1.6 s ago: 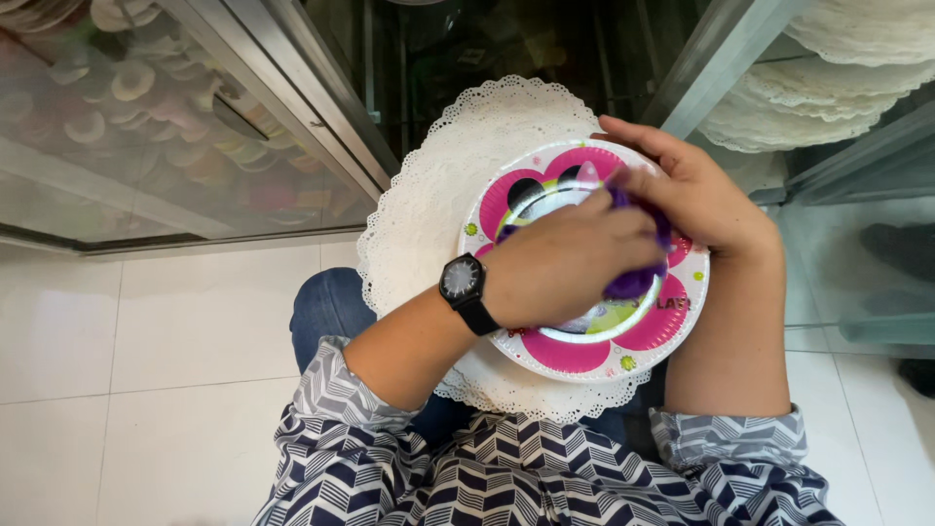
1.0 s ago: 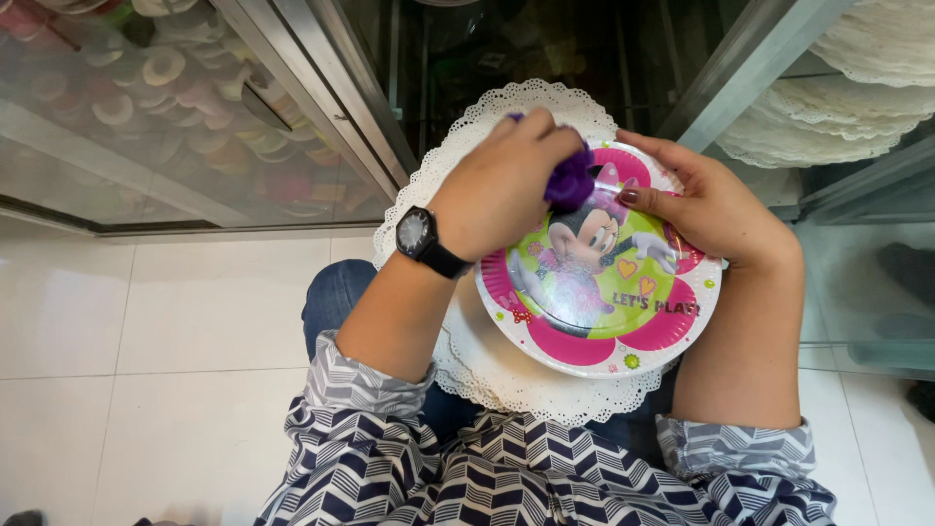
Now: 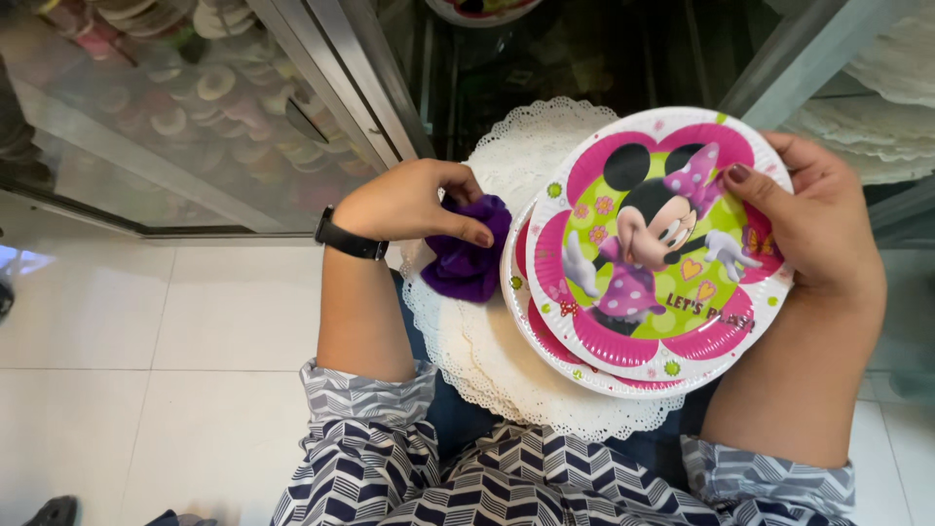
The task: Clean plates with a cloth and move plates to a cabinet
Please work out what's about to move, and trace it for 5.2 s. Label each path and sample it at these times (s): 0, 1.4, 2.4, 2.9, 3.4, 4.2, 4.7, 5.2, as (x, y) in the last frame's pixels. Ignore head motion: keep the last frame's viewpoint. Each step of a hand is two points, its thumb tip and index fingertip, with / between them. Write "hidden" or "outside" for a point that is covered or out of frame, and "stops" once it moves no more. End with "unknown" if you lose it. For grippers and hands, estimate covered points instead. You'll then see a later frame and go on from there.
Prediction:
purple cloth: (467, 251) (473, 258) (461, 213) (645, 205) (606, 324) (480, 156) (456, 251) (470, 244)
Minnie Mouse paper plate: (660, 243) outside outside outside outside hidden hidden hidden
Minnie Mouse paper plate: (584, 365) (640, 290) (625, 256) (632, 269) (632, 278) (628, 273) (641, 244) (632, 233)
stack of Minnie Mouse paper plates: (621, 314) (621, 314) (635, 298) (635, 287) (634, 289) (627, 281) (623, 328) (623, 328)
left hand: (493, 238)/(470, 215) (470, 31)/(470, 17) (434, 228)/(454, 188) (617, 255)/(648, 182) (581, 316)/(614, 325) (449, 170)/(503, 155) (494, 210)/(449, 221) (570, 189)/(580, 112)
right hand: (728, 168)/(729, 146) (716, 188)/(697, 145) (693, 192)/(674, 147) (683, 191)/(662, 158) (681, 202)/(653, 161) (684, 197)/(663, 158) (719, 178)/(719, 127) (712, 168)/(722, 116)

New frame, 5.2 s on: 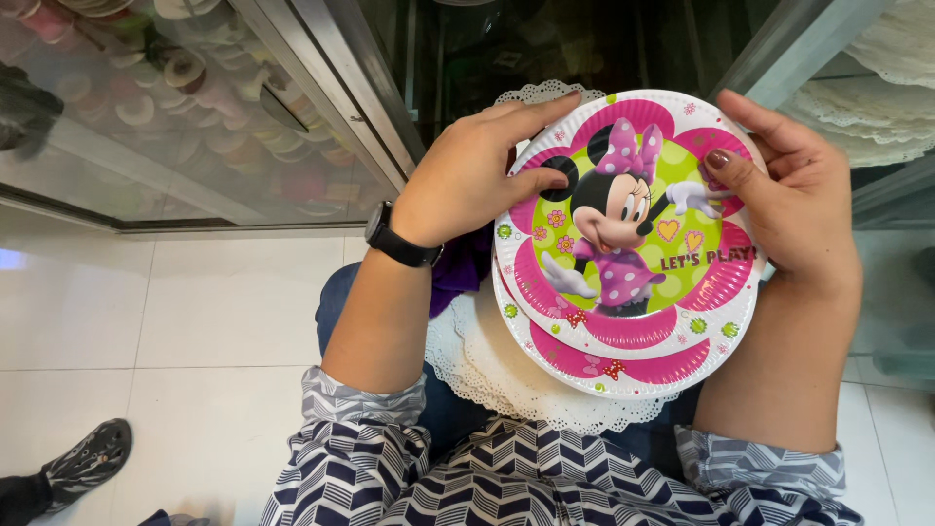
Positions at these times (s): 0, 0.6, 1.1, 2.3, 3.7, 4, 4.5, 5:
purple cloth: (459, 266) (459, 266) (459, 266) (640, 181) (683, 312) (500, 183) (459, 262) (459, 262)
Minnie Mouse paper plate: (631, 225) (571, 108) outside outside hidden hidden hidden hidden
Minnie Mouse paper plate: hidden (641, 272) (635, 225) (633, 259) (627, 279) (627, 272) (624, 262) (629, 241)
stack of Minnie Mouse paper plates: (622, 329) (622, 329) (622, 329) (637, 280) (629, 286) (629, 279) (622, 273) (631, 298)
left hand: (566, 179)/(576, 96) (469, 79)/(466, 27) (464, 29)/(439, 6) (529, 185)/(586, 173) (649, 311)/(654, 312) (495, 194)/(506, 184) (528, 166)/(539, 138) (573, 158)/(591, 122)
right hand: (714, 156)/(724, 100) (743, 135)/(731, 96) (727, 147)/(719, 105) (685, 169)/(663, 125) (677, 183)/(648, 147) (658, 196)/(657, 138) (673, 181)/(671, 135) (692, 165)/(707, 111)

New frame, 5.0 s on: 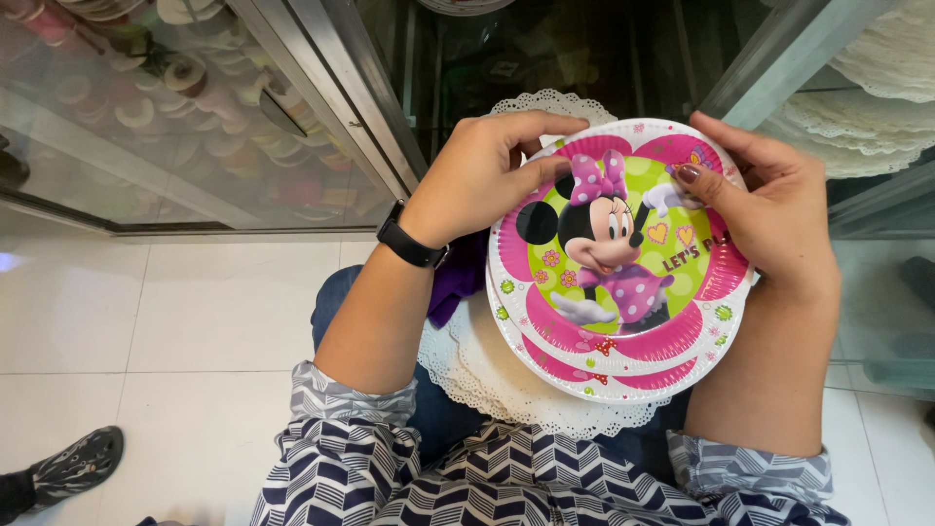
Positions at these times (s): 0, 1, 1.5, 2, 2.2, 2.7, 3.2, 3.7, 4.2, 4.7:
purple cloth: (459, 278) (459, 278) (486, 236) (631, 219) (634, 210) (622, 386) (633, 280) (502, 201) (443, 259) (447, 250)
Minnie Mouse paper plate: (619, 245) (473, 4) (473, 4) (473, 4) hidden hidden hidden hidden hidden hidden
Minnie Mouse paper plate: (606, 383) (606, 383) (615, 271) (613, 269) (613, 270) (614, 277) (617, 278) (609, 277) (613, 273) (586, 203)
stack of Minnie Mouse paper plates: (617, 314) (617, 314) (625, 280) (622, 284) (621, 286) (614, 285) (616, 285) (610, 284) (616, 281) (615, 333)
left hand: (566, 165)/(584, 129) (497, 133)/(500, 94) (448, 266)/(481, 221) (543, 229)/(591, 213) (604, 242)/(630, 189) (615, 364)/(615, 370) (619, 300)/(636, 278) (487, 226)/(529, 199) (478, 207)/(489, 203) (529, 126)/(533, 115)
right hand: (682, 172)/(696, 121) (693, 196)/(691, 130) (675, 191)/(654, 156) (665, 182)/(641, 148) (663, 183)/(638, 154) (662, 188)/(635, 163) (657, 187)/(633, 164) (641, 194)/(631, 164) (658, 187)/(651, 152) (694, 155)/(712, 101)

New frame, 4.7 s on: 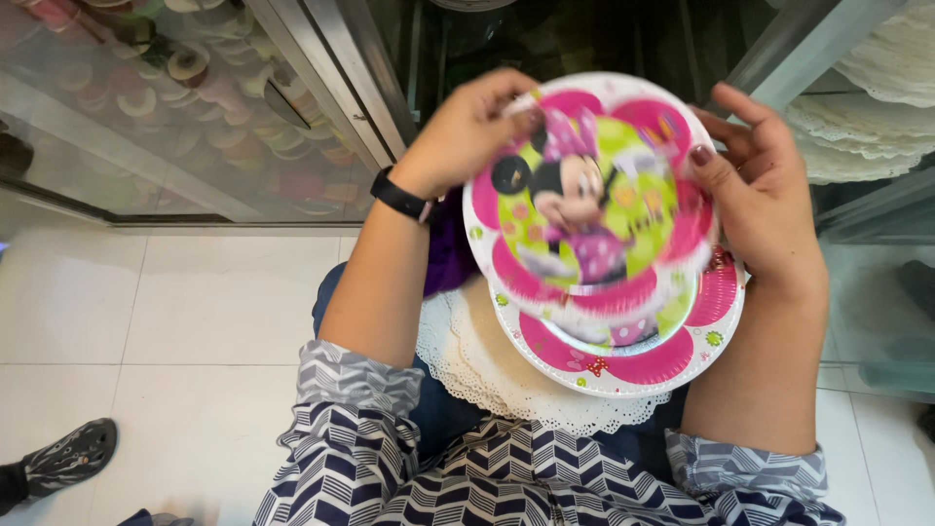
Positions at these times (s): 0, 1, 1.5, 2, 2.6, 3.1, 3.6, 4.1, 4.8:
purple cloth: (447, 251) (447, 251) (442, 197) (631, 188) (561, 277) (572, 179) (450, 256) stops
Minnie Mouse paper plate: (592, 197) (527, 69) outside hidden hidden hidden hidden hidden hidden
Minnie Mouse paper plate: (621, 343) (615, 271) (623, 231) (618, 243) (605, 249) (605, 253) (622, 212) (608, 13) outside
stack of Minnie Mouse paper plates: (617, 329) (621, 276) (629, 331) stops
left hand: (535, 120)/(539, 110) (486, 249)/(492, 158) (416, 205)/(445, 180) (637, 225)/(659, 172) (549, 266)/(580, 274) (556, 210)/(586, 195) (460, 167)/(470, 166) (517, 13)/outside outside
right hand: (699, 152)/(718, 98) (661, 190)/(653, 154) (696, 164)/(689, 116) (682, 169)/(659, 134) (676, 182)/(647, 143) (676, 180)/(652, 144) (726, 153)/(722, 106) (780, 118)/(766, 79) (726, 132)/(711, 103)

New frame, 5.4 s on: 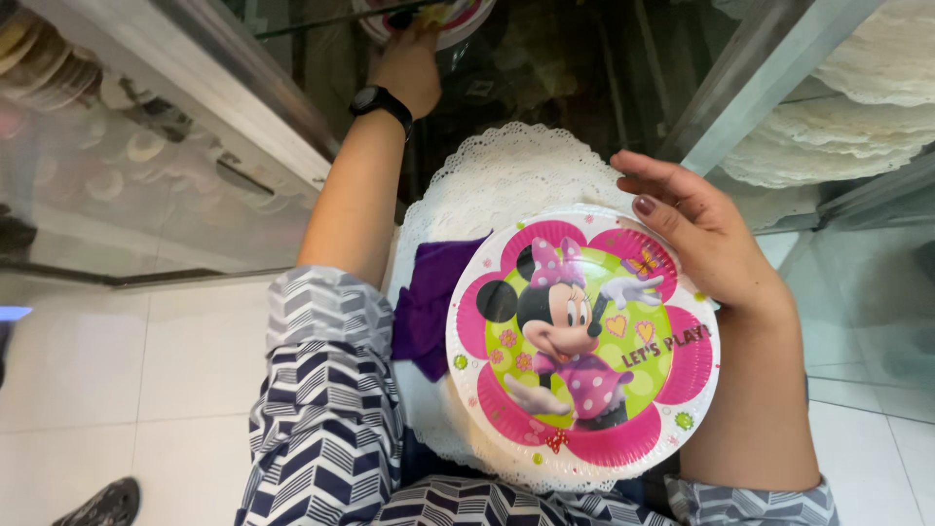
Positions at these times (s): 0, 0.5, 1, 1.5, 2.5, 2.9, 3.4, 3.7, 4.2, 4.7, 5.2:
purple cloth: (430, 300) (431, 298) (394, 221) (572, 240) (540, 284) (574, 294) (576, 292) (622, 386) (412, 239) (424, 290) (424, 290)
Minnie Mouse paper plate: (427, 15) (411, 32) (372, 75) hidden hidden hidden hidden hidden hidden hidden hidden
Minnie Mouse paper plate: (583, 345) (575, 327) (577, 330) (580, 329) (572, 334) (571, 330) (576, 330) (571, 332) (571, 329) (572, 316) (492, 103)
stack of Minnie Mouse paper plates: (583, 351) (576, 335) (578, 336) (585, 339) (580, 335) stops
left hand: (426, 77)/(436, 25) (440, 322)/(441, 236) (335, 270)/(378, 222) (542, 337)/(591, 265) (582, 335)/(592, 325) (561, 320)/(579, 307) (569, 310)/(579, 289) (610, 400)/(635, 384) (416, 239)/(415, 215) (456, 202)/(469, 208) (413, 97)/(415, 89)
right hand: (641, 207)/(625, 162) (638, 214)/(618, 194) (611, 233)/(606, 195) (612, 230)/(599, 194) (608, 236)/(595, 178) (608, 233)/(586, 194) (609, 235)/(588, 196) (610, 237)/(588, 199) (616, 232)/(596, 192) (643, 213)/(630, 172) (702, 175)/(710, 108)

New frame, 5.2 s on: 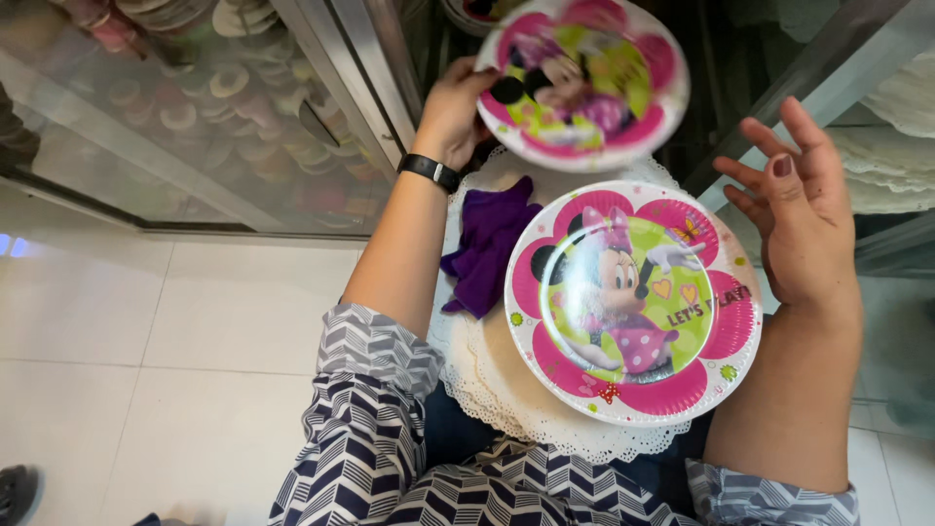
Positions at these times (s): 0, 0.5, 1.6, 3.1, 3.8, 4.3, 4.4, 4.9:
purple cloth: (485, 245) (485, 245) (589, 161) (650, 344) (484, 245) (478, 256) stops
Minnie Mouse paper plate: (633, 301) (632, 298) (626, 287) (627, 298) (627, 294) (631, 296) (633, 295) (598, 139)
left hand: (500, 71)/(501, 66) (520, 107)/(531, 82) (568, 186)/(571, 131) (623, 343)/(638, 345) (510, 194)/(501, 210) (576, 208)/(582, 184) (577, 204)/(584, 184) (494, 113)/(494, 82)
right hand: (777, 161)/(787, 108) (694, 217)/(691, 166) (679, 202)/(667, 173) (670, 214)/(653, 187) (675, 210)/(658, 183) (677, 209)/(663, 181) (679, 209)/(666, 181) (737, 174)/(724, 151)

